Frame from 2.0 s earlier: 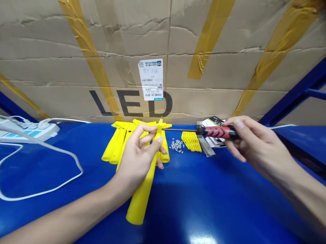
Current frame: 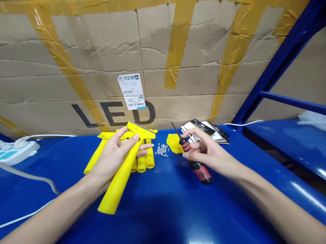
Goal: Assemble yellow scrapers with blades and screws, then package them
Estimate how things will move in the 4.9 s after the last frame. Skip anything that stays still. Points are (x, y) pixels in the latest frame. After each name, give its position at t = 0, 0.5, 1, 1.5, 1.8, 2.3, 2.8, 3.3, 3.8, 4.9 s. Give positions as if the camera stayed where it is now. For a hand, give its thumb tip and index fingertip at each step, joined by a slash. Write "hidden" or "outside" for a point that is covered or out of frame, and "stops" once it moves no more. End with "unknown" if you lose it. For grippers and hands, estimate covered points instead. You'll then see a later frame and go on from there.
yellow scraper: (124, 169) (122, 173) (144, 174) (160, 164) (138, 146) (131, 133) (129, 128) (148, 143) (147, 146) (129, 166)
red and black screwdriver: (194, 159) (176, 162) (177, 168) stops
black and white packaging card: (199, 129) (199, 129) (195, 129) (194, 129) (184, 128) (171, 160) (148, 138) (152, 138) (146, 135) (141, 118)
left hand: (144, 136)/(139, 127) (144, 137)/(137, 125) (164, 139)/(151, 119) (175, 131)/(173, 128) (143, 124)/(138, 111) (133, 117)/(128, 109) (138, 118)/(134, 114) (146, 127)/(137, 110) (142, 120)/(145, 123) (138, 124)/(140, 119)
right hand: (184, 154)/(182, 139) (173, 161)/(166, 156) (196, 133)/(197, 131) (203, 128)/(203, 125) (197, 129)/(193, 130) (177, 148)/(175, 149) (158, 125)/(159, 126) (160, 130)/(164, 132) (158, 136)/(166, 135) (151, 120)/(157, 113)

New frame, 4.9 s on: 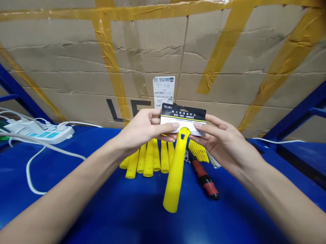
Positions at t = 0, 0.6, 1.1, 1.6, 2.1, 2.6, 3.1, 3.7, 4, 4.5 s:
yellow scraper: (177, 166) (77, 161) (81, 162) (82, 159) stops
black and white packaging card: (183, 120) (95, 128) (101, 138) stops
yellow scraper handle: (172, 153) (172, 153) (172, 153) (172, 153) (172, 153) (172, 153) (174, 156) (179, 141) (184, 149) (203, 154)
left hand: (183, 126)/(181, 120) (80, 131)/(76, 126) (94, 151)/(88, 147) (93, 146)/(94, 143) (106, 143)/(108, 135) (178, 148)/(178, 148) (180, 149)/(176, 139) (187, 137)/(178, 130) (200, 143)/(189, 134) (173, 153)/(170, 153)
right hand: (193, 123)/(197, 117) (103, 130)/(105, 128) (101, 136)/(107, 134) (104, 134)/(102, 131) (133, 137)/(132, 137) (203, 141)/(200, 142) (202, 141)/(204, 141) (200, 118)/(197, 128) (201, 124)/(197, 121) (210, 129)/(204, 124)

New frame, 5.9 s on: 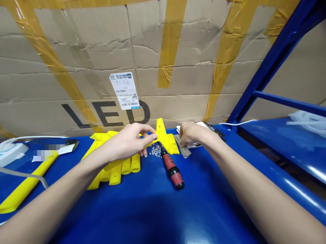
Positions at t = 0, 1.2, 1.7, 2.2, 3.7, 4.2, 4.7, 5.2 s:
yellow scraper handle: (145, 140) (137, 143) (135, 142) (134, 143) (136, 146) stops
metal scraper blade: (182, 145) (160, 138) (159, 140) (159, 141) (159, 144) stops
yellow clamp plate: hidden hidden hidden hidden (175, 143) (175, 143) (174, 128) (170, 126)
left hand: (158, 137)/(158, 137) (151, 138)/(152, 142) (151, 148)/(152, 143) (151, 150)/(150, 145) (151, 151)/(149, 146) (152, 153)/(149, 146) (152, 154)/(150, 147) (152, 153)/(149, 150)
right hand: (184, 148)/(183, 144) (156, 139)/(159, 136) (155, 141)/(158, 136) (154, 142)/(156, 132) (175, 144)/(171, 137) (177, 144)/(171, 137) (175, 131)/(174, 123) (162, 127)/(174, 127)

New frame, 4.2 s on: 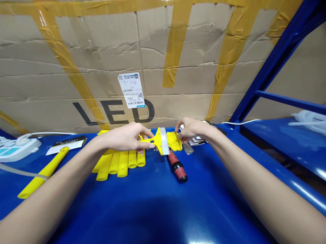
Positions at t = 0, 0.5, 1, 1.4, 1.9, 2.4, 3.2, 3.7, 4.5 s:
yellow scraper handle: (142, 142) (141, 143) (141, 143) (141, 142) (140, 142) (140, 139) (143, 135) (144, 138) (144, 140)
yellow clamp plate: (179, 140) (178, 126) (175, 123) (169, 129) (166, 138) (160, 138) (164, 133) (165, 136) (165, 136)
left hand: (158, 147)/(155, 142) (158, 148)/(155, 143) (158, 147)/(154, 145) (157, 147)/(154, 143) (155, 147)/(153, 141) (155, 144)/(154, 140) (154, 140)/(157, 128) (153, 142)/(163, 134) (152, 142)/(166, 137)
right hand: (180, 141)/(175, 135) (179, 129)/(178, 120) (167, 124)/(178, 123) (167, 127)/(168, 124) (163, 136)/(167, 130) (156, 135)/(160, 131) (160, 130)/(165, 129) (161, 134)/(167, 130) (160, 131)/(168, 129)

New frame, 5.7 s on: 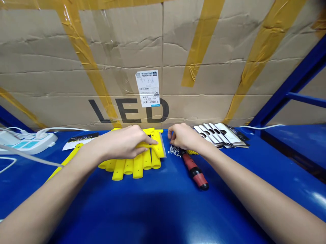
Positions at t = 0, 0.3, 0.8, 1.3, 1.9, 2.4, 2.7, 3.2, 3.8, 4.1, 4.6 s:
yellow scraper handle: (140, 144) (142, 147) (145, 147) (145, 145) (143, 143) (135, 142) (136, 142) (138, 144) (139, 142) (139, 140) (143, 138)
metal scraper blade: (163, 145) (165, 147) (172, 151) (173, 152) (170, 146) (159, 143) (159, 144) (161, 146) (164, 134) (162, 132) (170, 136)
yellow clamp plate: (158, 144) (161, 147) (166, 148) (166, 146) (164, 145) (154, 142) (154, 143) (157, 145) (159, 141) (159, 140) (164, 136)
left hand: (148, 148)/(159, 146) (149, 150)/(161, 148) (154, 152)/(166, 150) (153, 150)/(166, 146) (150, 148)/(162, 145) (141, 145)/(152, 143) (141, 146)/(153, 145) (143, 148)/(156, 146) (147, 146)/(160, 143) (147, 145)/(158, 140) (152, 142)/(161, 137)
right hand: (176, 142)/(170, 141) (173, 139)/(171, 137) (175, 139)/(179, 141) (175, 144)/(172, 146) (178, 136)/(175, 137) (173, 150)/(172, 149) (172, 150)/(171, 151) (172, 149)/(173, 148) (170, 142)/(176, 147) (169, 145)/(171, 152) (170, 126)/(177, 126)

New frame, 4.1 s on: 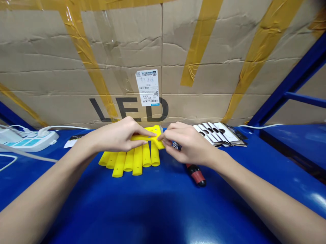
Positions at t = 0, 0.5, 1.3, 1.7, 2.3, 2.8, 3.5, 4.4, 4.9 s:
yellow scraper handle: (139, 138) (143, 136) (155, 137) (155, 138) (154, 139) (152, 153) (154, 153) (154, 157) (144, 152)
metal scraper blade: (161, 130) (169, 134) (180, 143) (181, 142) (181, 135) (182, 120) (180, 119) (180, 126) (170, 121)
yellow clamp plate: (158, 138) (163, 134) (174, 137) (175, 137) (175, 135) (179, 124) hidden hidden hidden
left hand: (146, 142)/(158, 138) (151, 140)/(160, 134) (157, 143)/(179, 143) (161, 142)/(179, 141) (164, 143)/(177, 141) (176, 133)/(173, 123) (174, 133)/(171, 121) (173, 137)/(171, 125) (162, 133)/(160, 122)
right hand: (168, 142)/(170, 149) (169, 124)/(176, 124) (169, 133)/(173, 133) (170, 131)/(173, 132) (174, 124)/(174, 129) (185, 126)/(186, 127) (193, 133)/(189, 132) (198, 134)/(194, 132) (192, 140)/(190, 140)

